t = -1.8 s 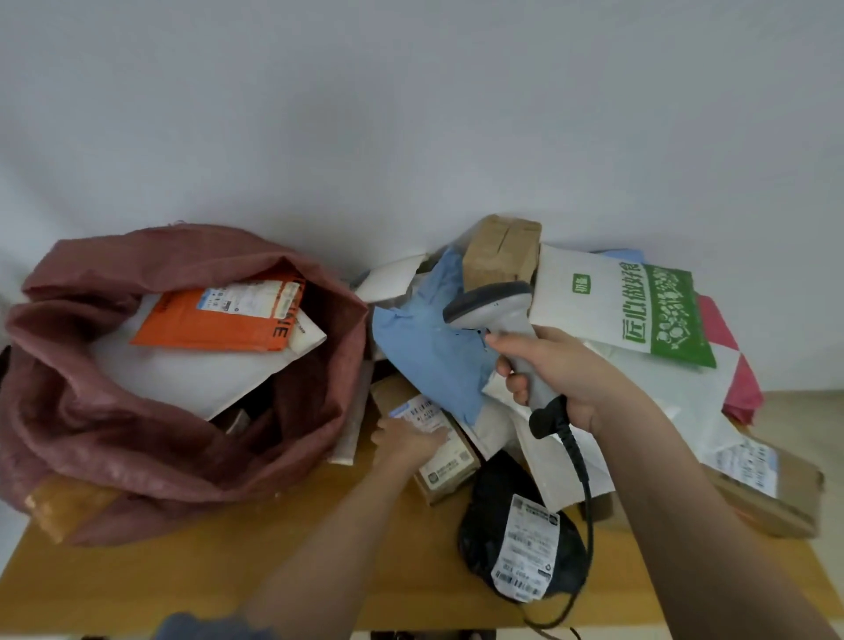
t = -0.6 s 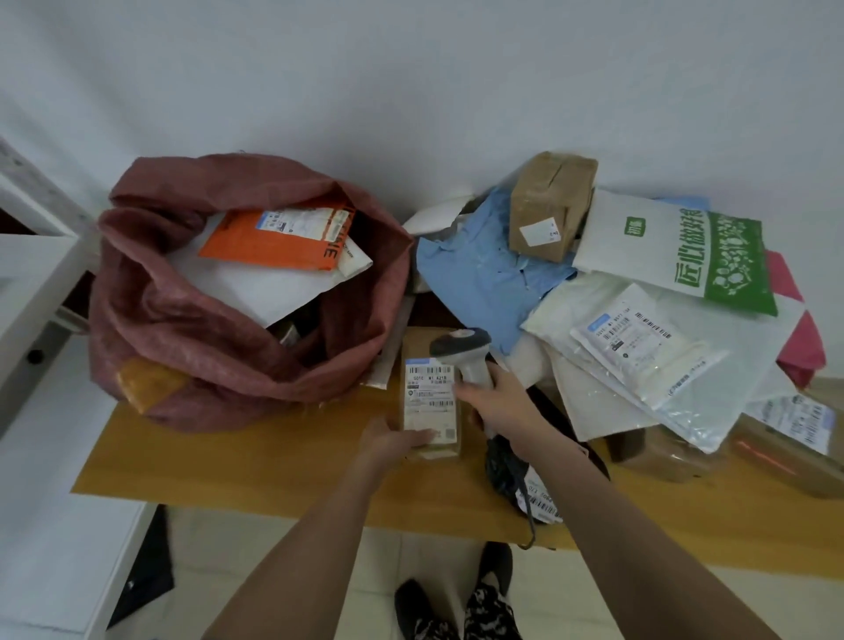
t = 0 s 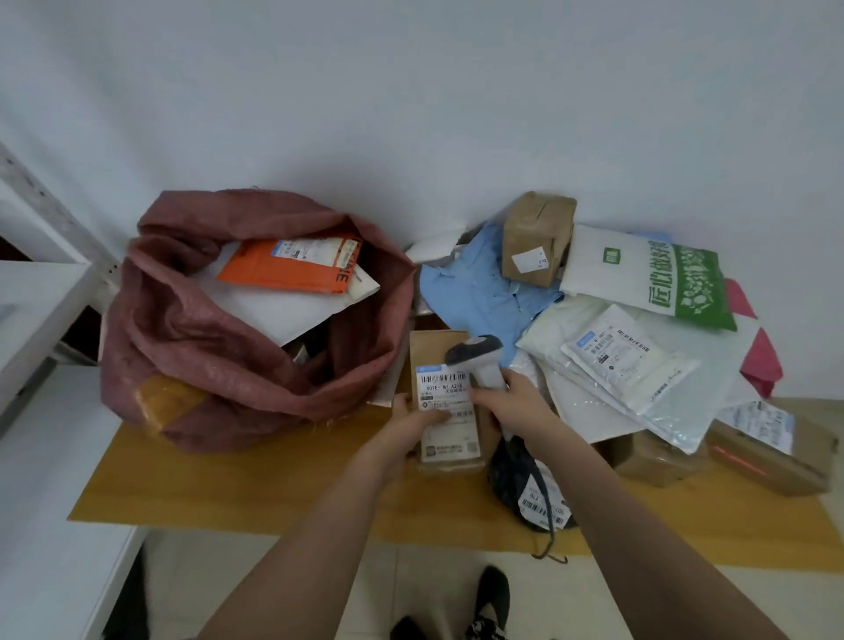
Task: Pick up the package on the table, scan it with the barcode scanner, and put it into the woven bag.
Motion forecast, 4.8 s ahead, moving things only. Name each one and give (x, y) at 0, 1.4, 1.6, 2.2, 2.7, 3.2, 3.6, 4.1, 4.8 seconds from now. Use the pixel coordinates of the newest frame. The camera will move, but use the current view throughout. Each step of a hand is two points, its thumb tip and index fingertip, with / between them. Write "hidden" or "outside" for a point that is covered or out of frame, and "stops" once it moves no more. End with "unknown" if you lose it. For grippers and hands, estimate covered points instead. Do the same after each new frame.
gray barcode scanner: (485, 371) (548, 134) (551, 129) (514, 189) (506, 227) (523, 253) (559, 291) (587, 344) (557, 356)
narrow cardboard box: (446, 400) (345, 226) (341, 233) (260, 296) (298, 331) (359, 374) (347, 367) stops
black plastic parcel: (530, 488) (530, 488) (530, 488) (530, 488) (530, 488) (530, 488) (530, 488) (563, 472) (548, 472)
left hand: (452, 416)/(424, 395) (362, 237)/(323, 242) (356, 240)/(313, 252) (299, 301)/(248, 313) (316, 334)/(227, 290) (357, 331)/(331, 285) (436, 345)/(433, 327) (509, 457)/(494, 446) (504, 454)/(493, 447)
right hand: (469, 388)/(471, 377) (497, 184)/(526, 209) (500, 172)/(525, 204) (473, 214)/(475, 228) (472, 244)/(473, 254) (494, 264)/(493, 272) (533, 301)/(531, 308) (563, 358)/(563, 365) (532, 368)/(533, 377)

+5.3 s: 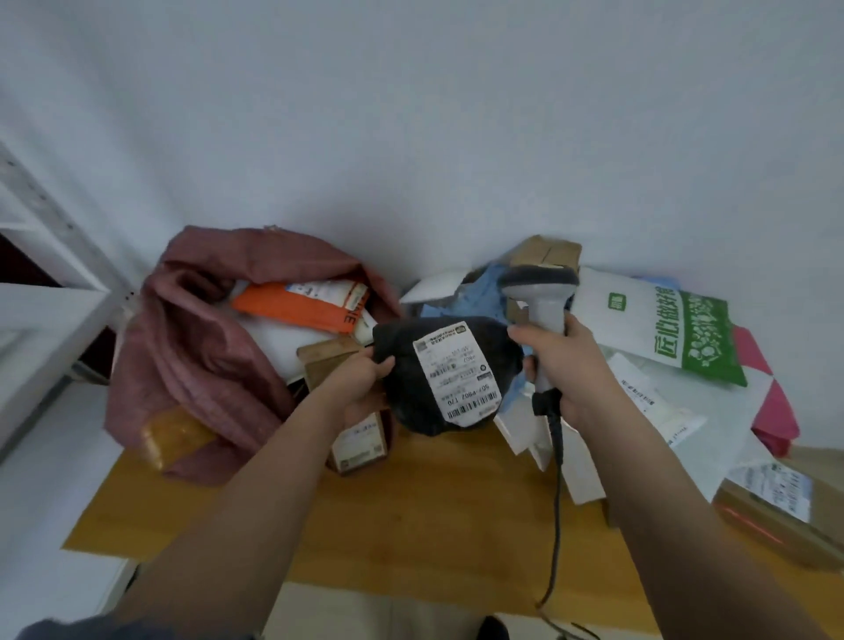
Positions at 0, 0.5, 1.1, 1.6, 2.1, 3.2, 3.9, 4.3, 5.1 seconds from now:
gray barcode scanner: (545, 314) (532, 245) (494, 217) (506, 226) (540, 221) (352, 195) (277, 208) (313, 215) (471, 201)
black plastic parcel: (448, 373) (433, 279) (418, 291) (365, 273) (379, 280) (285, 271) (240, 309) (253, 321) (217, 304)
left hand: (397, 362)/(405, 348) (366, 286)/(354, 271) (379, 274)/(381, 260) (329, 282)/(324, 271) (345, 284)/(340, 279) (263, 279)/(264, 278) (214, 310)/(221, 307) (204, 315)/(216, 316) (307, 264)/(293, 229)
right hand: (510, 326)/(522, 318) (478, 286)/(501, 257) (465, 238)/(474, 240) (468, 257)/(482, 273) (502, 256)/(526, 274) (326, 225)/(347, 237) (256, 231)/(279, 251) (288, 230)/(303, 243) (447, 210)/(455, 220)

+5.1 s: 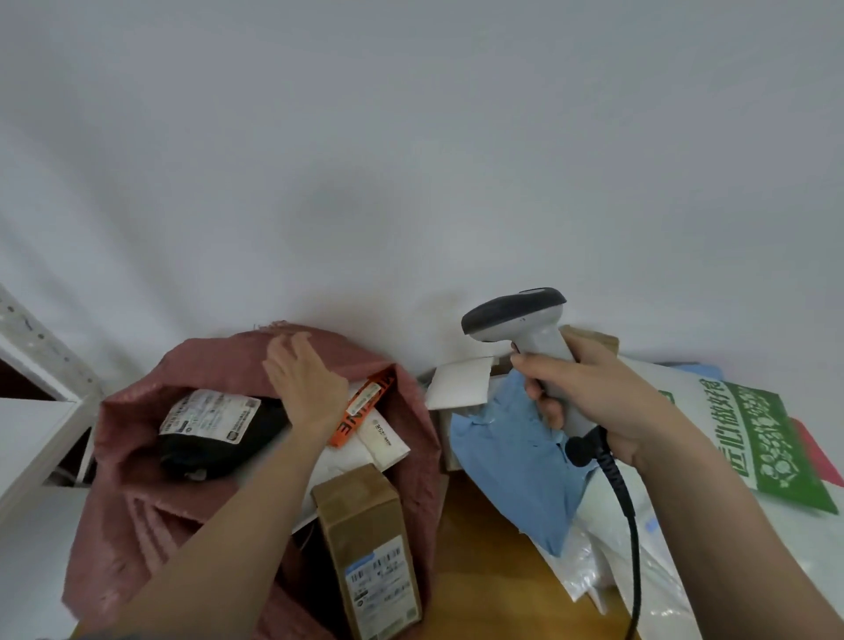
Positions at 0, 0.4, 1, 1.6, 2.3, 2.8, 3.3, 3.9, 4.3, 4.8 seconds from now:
gray barcode scanner: (538, 346) (610, 342) (631, 343) (562, 349) (528, 351) (512, 365) (544, 354) (666, 334) (663, 333) (621, 338)
small white envelope: (459, 383) (470, 377) (451, 341) (410, 339) (339, 333) (282, 440) (281, 455) (271, 455) stops
blue plastic mailer: (517, 462) (517, 462) (517, 462) (517, 462) (517, 462) (517, 462) (517, 462) (525, 456) (503, 421) (555, 370)
left hand: (321, 383)/(305, 341) (470, 412)/(463, 380) (413, 354)/(414, 347) (382, 386)/(376, 367) (345, 396)/(332, 357) (222, 417)/(218, 411) (316, 438)/(323, 435) (482, 438)/(464, 422) (465, 381)/(471, 375) (504, 322)/(519, 314)
right hand: (509, 355)/(518, 366) (584, 350)/(593, 359) (607, 350)/(613, 360) (529, 361)/(539, 382) (489, 375)/(512, 397) (475, 382)/(482, 397) (506, 364)/(524, 392) (634, 340)/(634, 351) (631, 335)/(625, 346) (565, 371)/(590, 359)

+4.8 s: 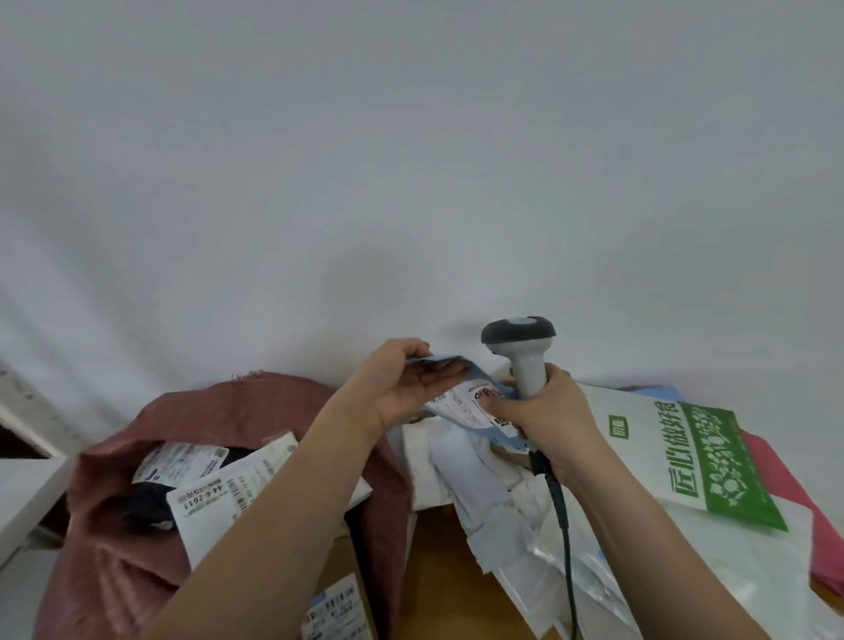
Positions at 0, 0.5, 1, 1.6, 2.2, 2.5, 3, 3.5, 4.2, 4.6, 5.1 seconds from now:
gray barcode scanner: (527, 367) (562, 348) (591, 336) (501, 345) (571, 338) (517, 358) (485, 365) (444, 379) (320, 417) (277, 415) (297, 421)
blue plastic mailer: (472, 400) (467, 408) (430, 405) (442, 459) (457, 433) (386, 399) (346, 400) (322, 416) (252, 442) (207, 446) (214, 482)
left hand: (430, 358)/(440, 351) (432, 421)/(368, 352) (367, 402)/(365, 394) (411, 406)/(411, 410) (400, 411)/(405, 396) (345, 368)/(355, 364) (295, 377)/(307, 373) (261, 396)/(272, 392) (169, 431)/(183, 427) (123, 454)/(137, 451) (94, 520)/(88, 531)
right hand: (479, 399)/(505, 387) (518, 366)/(530, 364) (538, 350)/(557, 336) (448, 383)/(478, 346) (523, 351)/(541, 346) (490, 376)/(489, 378) (454, 396)/(460, 408) (412, 420)/(417, 426) (293, 457)/(308, 469) (233, 447)/(253, 431) (258, 440)/(264, 434)

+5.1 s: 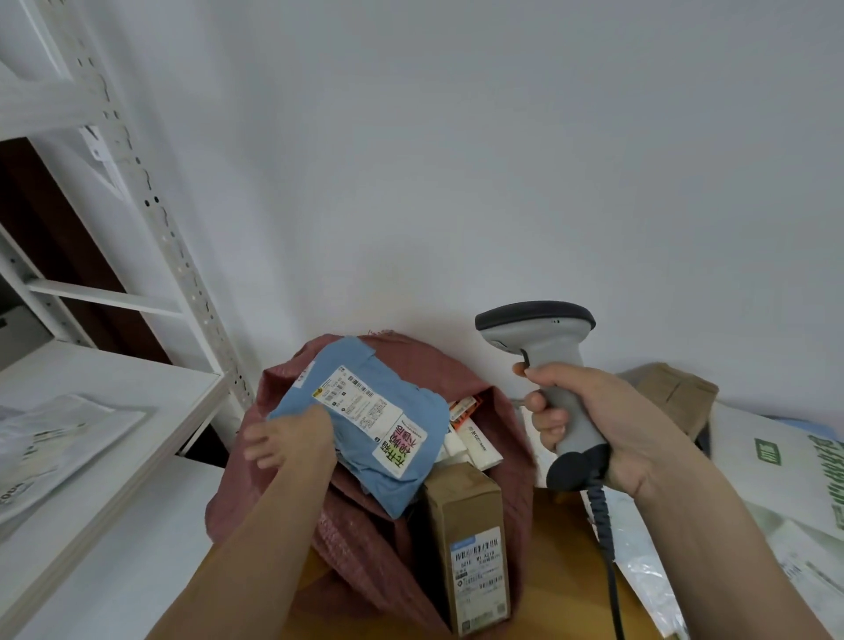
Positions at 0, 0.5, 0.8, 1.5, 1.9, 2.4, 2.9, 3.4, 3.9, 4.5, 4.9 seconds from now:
gray barcode scanner: (554, 366) (673, 380) (826, 371) outside outside outside outside outside outside outside outside
wide taped cardboard box: (675, 399) (675, 399) (675, 399) (780, 406) (755, 369) (751, 356) (750, 352) (666, 353) (652, 370) (738, 351) outside
left hand: (291, 426)/(281, 434) (399, 424)/(398, 406) (512, 404)/(513, 394) (693, 432)/(634, 390) (618, 367)/(610, 386) (609, 357)/(582, 364) (546, 399)/(585, 345) (506, 440)/(568, 370) (519, 435)/(564, 373) (567, 421)/(610, 358) (681, 391)/(747, 337)
right hand: (517, 376)/(513, 372) (611, 379)/(613, 378) (717, 373)/(719, 371) outside outside outside/(839, 381) (839, 374)/(825, 368) (811, 378)/(784, 382) outside outside (804, 311)/(733, 343)

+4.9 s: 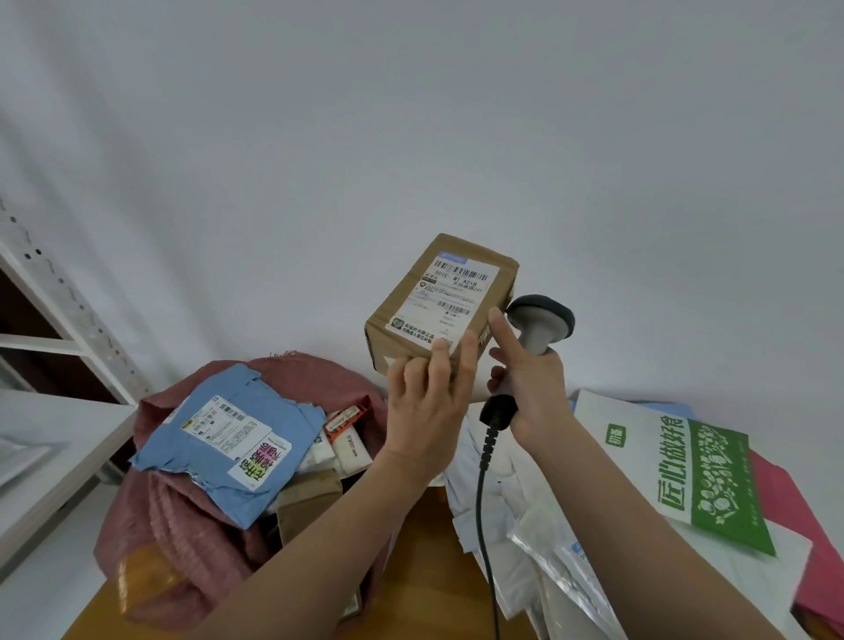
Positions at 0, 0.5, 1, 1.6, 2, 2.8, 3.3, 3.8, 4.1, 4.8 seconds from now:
gray barcode scanner: (533, 340) (526, 350) (427, 403) (376, 439) (401, 455) (442, 623) outside (453, 634) stops
wide taped cardboard box: (443, 306) (450, 340) (291, 395) (207, 442) (236, 452) (226, 464) (245, 477) (270, 444) (279, 397) (309, 404)
left hand: (450, 385)/(461, 334) (429, 377)/(397, 326) (276, 388)/(251, 402) (193, 423)/(192, 431) (217, 434)/(223, 445) (204, 465)/(197, 465) (221, 471)/(222, 478) (240, 433)/(256, 451) (246, 386)/(274, 405) (215, 398)/(216, 404)
right hand: (488, 308)/(494, 338) (481, 343)/(477, 345) (388, 406)/(395, 426) (298, 476)/(325, 506) (320, 509)/(352, 526) outside/(433, 601) outside/(436, 621) (353, 464)/(363, 454) (288, 419)/(313, 396) (315, 404)/(336, 399)

